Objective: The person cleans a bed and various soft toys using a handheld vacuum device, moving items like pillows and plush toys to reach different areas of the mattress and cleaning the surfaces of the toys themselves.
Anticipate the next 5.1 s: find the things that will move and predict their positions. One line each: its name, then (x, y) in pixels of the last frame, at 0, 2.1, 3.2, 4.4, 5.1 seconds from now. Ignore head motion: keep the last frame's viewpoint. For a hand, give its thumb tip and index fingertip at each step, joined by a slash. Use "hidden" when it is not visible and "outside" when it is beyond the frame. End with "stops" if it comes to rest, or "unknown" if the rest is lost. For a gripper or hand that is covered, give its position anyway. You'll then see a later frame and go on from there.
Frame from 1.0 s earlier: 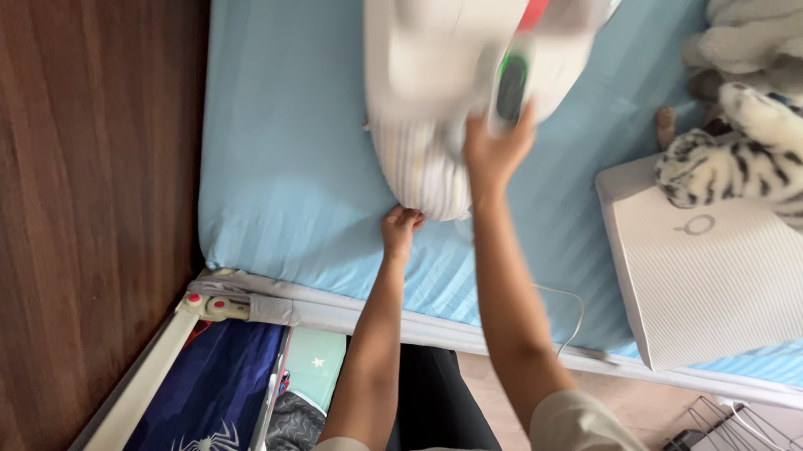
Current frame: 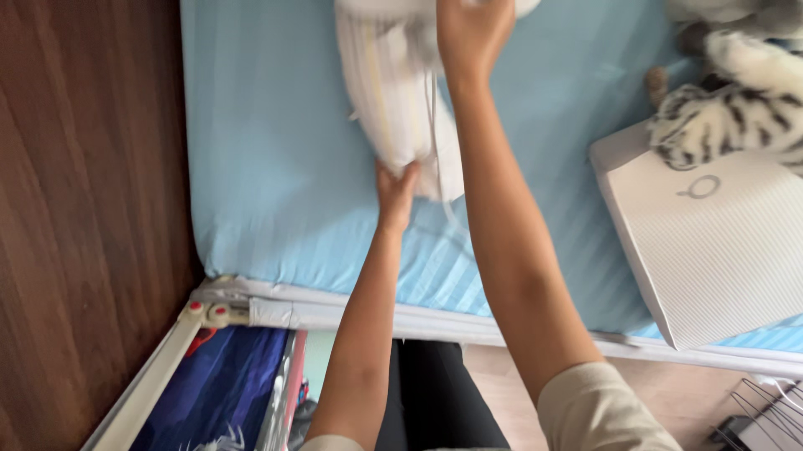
white handheld mattress vacuum: (429, 10) hidden (527, 29) (551, 71) (436, 207)
long grey and striped bolster pillow: (395, 81) (475, 107) (467, 121) (439, 132) (595, 218)
left hand: (416, 165)/(390, 141) (392, 200)/(368, 170) (387, 213)/(355, 183) (380, 195)/(380, 177) (491, 261)/(478, 212)

